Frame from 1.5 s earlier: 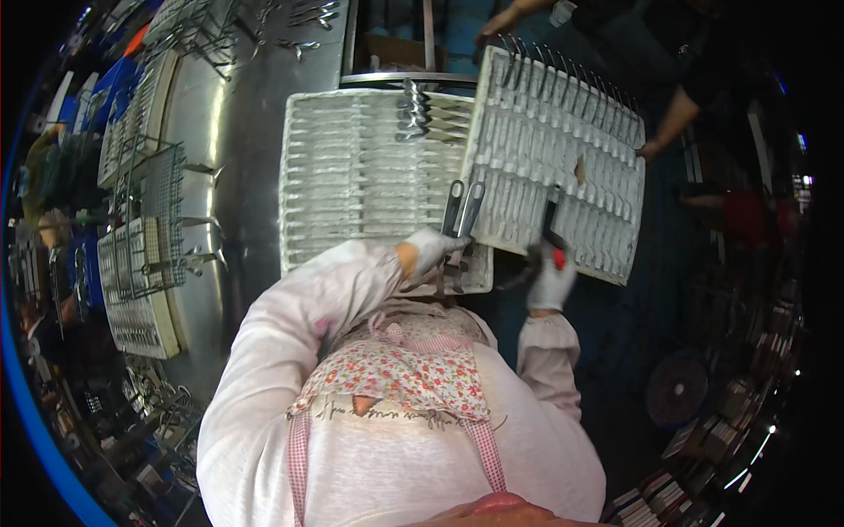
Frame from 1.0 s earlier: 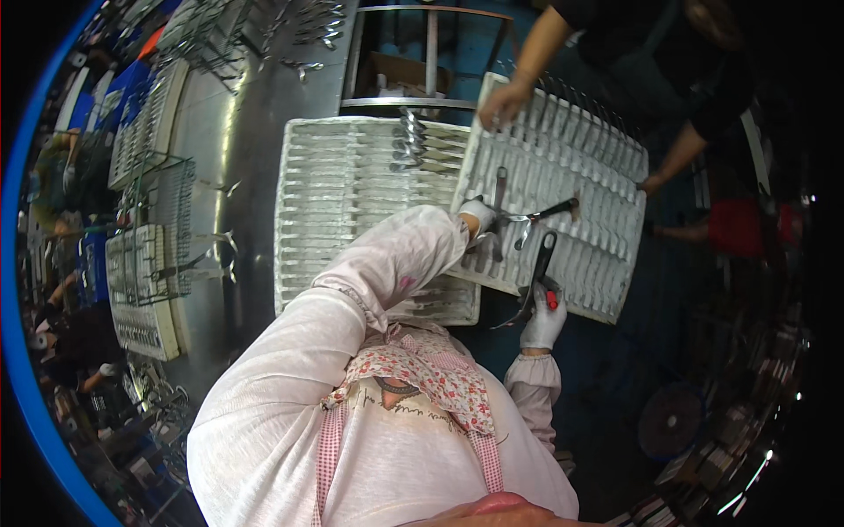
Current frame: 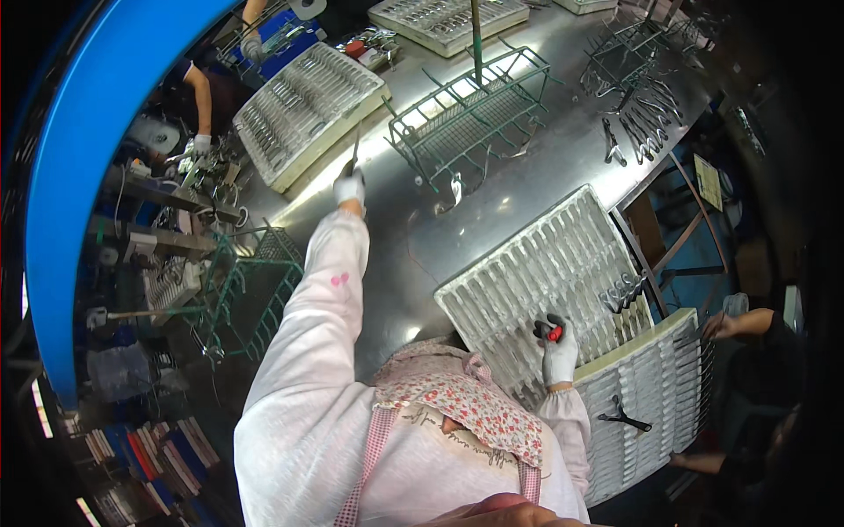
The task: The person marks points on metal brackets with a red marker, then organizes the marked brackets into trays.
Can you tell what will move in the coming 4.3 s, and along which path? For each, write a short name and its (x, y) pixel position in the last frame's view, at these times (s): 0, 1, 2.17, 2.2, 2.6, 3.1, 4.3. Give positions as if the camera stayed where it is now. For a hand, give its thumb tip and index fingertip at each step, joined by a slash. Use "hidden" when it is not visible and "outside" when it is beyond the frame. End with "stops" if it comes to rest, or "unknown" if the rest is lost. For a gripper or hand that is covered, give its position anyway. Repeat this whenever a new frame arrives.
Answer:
red marker: (553, 332) (630, 314) (545, 358) (544, 356) (540, 355) (539, 354) (597, 329)
Y-shaped metal bracket: (355, 155) (428, 160) (428, 160) (428, 160) (428, 160) hidden hidden
Y-shaped metal bracket: (543, 327) (629, 292) (548, 352) (549, 350) (544, 342) (545, 345) (591, 310)
bunch of shiny metal brackets: (625, 298) (625, 298) (630, 284) (630, 282) (627, 282) (629, 276) (584, 274)
left hand: (360, 166)/(358, 163) (391, 179)/(386, 185) (621, 306)/(625, 300) (622, 304)/(626, 299) (624, 302)/(619, 300) (630, 294)/(630, 287) (571, 280)/(576, 300)
right hand: (546, 331)/(549, 319) (615, 309)/(620, 307) (522, 356)/(531, 354) (524, 353)/(532, 351) (519, 346)/(531, 348) (519, 346)/(529, 347) (573, 322)/(591, 320)

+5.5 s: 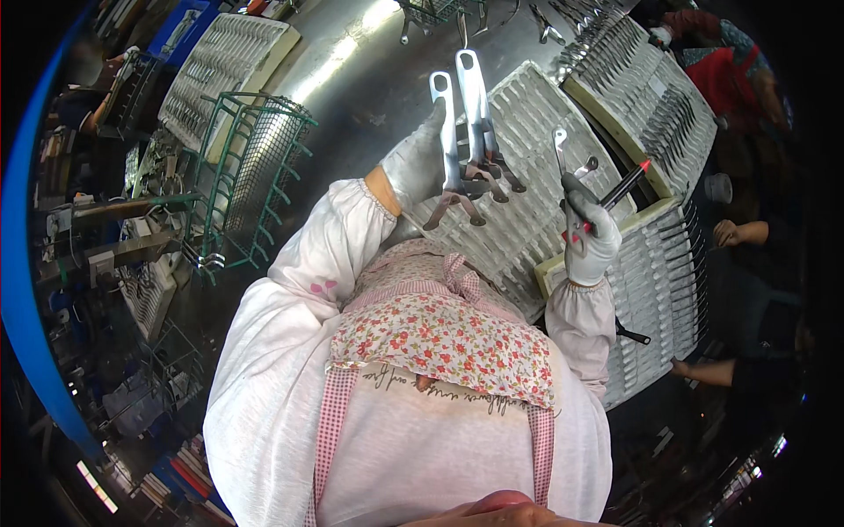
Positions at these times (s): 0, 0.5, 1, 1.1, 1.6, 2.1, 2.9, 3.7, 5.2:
red marker: (615, 195) (620, 195) (638, 188) (642, 186) (622, 148) (606, 147) (603, 174) (625, 319) (615, 214)
Y-shaped metal bracket: (570, 184) (569, 195) (590, 194) (592, 193) (644, 170) (639, 151) (575, 186) (611, 300) (621, 279)
bunch of shiny metal brackets: (464, 138) (480, 125) (510, 160) (509, 166) (514, 181) (505, 204) (529, 217) (526, 201) (456, 148)
left hand: (438, 100)/(488, 128) (462, 89)/(507, 110) (512, 178)/(520, 153) (508, 187)/(518, 163) (508, 203)/(526, 186) (491, 224)/(516, 207) (515, 233)/(540, 225) (533, 227)/(552, 233) (464, 123)/(487, 132)
right hand: (570, 206)/(575, 198) (557, 214)/(567, 204) (593, 206)/(596, 180) (594, 200)/(598, 177) (665, 166)/(630, 158) (654, 164)/(610, 160) (561, 196)/(587, 180) (615, 305)/(616, 316) (601, 202)/(597, 198)

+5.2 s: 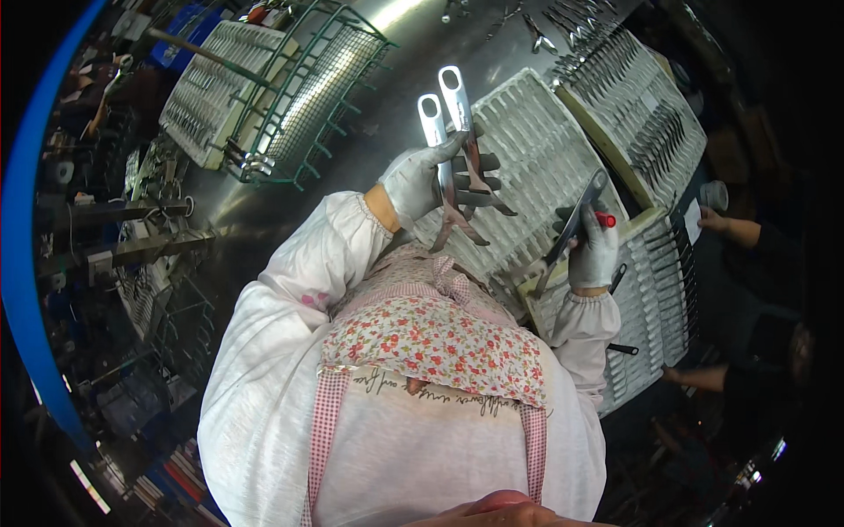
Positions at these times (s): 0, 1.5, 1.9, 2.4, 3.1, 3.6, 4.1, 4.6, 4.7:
red marker: (603, 219) (502, 182) (461, 106) (453, 89) (442, 99) (570, 166) (562, 195) (520, 219) (540, 220)
white paper slip: (692, 220) (692, 220) (692, 220) (692, 220) (692, 220) (621, 175) (638, 232) (549, 232) (541, 215)
bunch of shiny metal brackets: (452, 155) (404, 172) (402, 131) (405, 113) (358, 156) (341, 119) (341, 119) hidden hidden
Y-shaped metal bracket: (572, 227) (487, 161) (445, 89) (437, 77) (431, 82) (425, 41) (425, 41) hidden hidden
left hand: (461, 131)/(482, 141) (408, 167)/(417, 171) (401, 134)/(409, 147) (402, 117)/(398, 132) (353, 139)/(363, 165) (360, 172)/(351, 170) (431, 177)/(439, 178) (463, 209)/(473, 200) (461, 200)/(467, 187)
right hand: (589, 207)/(586, 204) (489, 179)/(488, 174) (446, 104)/(445, 104) (439, 85)/(437, 85) (441, 98)/(443, 89) (538, 168)/(542, 150) (537, 199)/(538, 194) (491, 235)/(494, 232) (503, 229)/(507, 222)

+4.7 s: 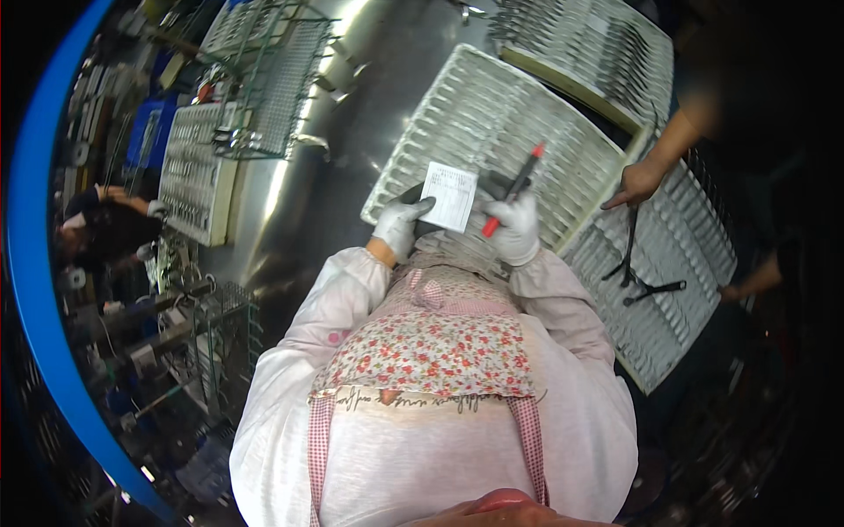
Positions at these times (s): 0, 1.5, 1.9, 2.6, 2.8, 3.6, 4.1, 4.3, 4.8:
red marker: (514, 190) (464, 184) (549, 210) (638, 299) (633, 299) (595, 255) (575, 203) (543, 211) (547, 259)
white paper slip: (448, 196) (390, 169) (531, 194) (627, 279) (614, 288) hidden hidden hidden hidden
left hand: (431, 200)/(437, 184) (400, 186)/(416, 178) (470, 208)/(477, 203) (467, 200)/(478, 200) (461, 197)/(471, 197) (399, 216)/(403, 224) (414, 214)/(411, 217) stops
right hand: (482, 213)/(481, 204) (455, 194)/(455, 178) (519, 212)/(544, 201) (621, 287)/(640, 295) (619, 294)/(636, 297) (574, 261)/(582, 256) (555, 219)/(559, 208) (529, 228)/(531, 213) (531, 275)/(532, 261)

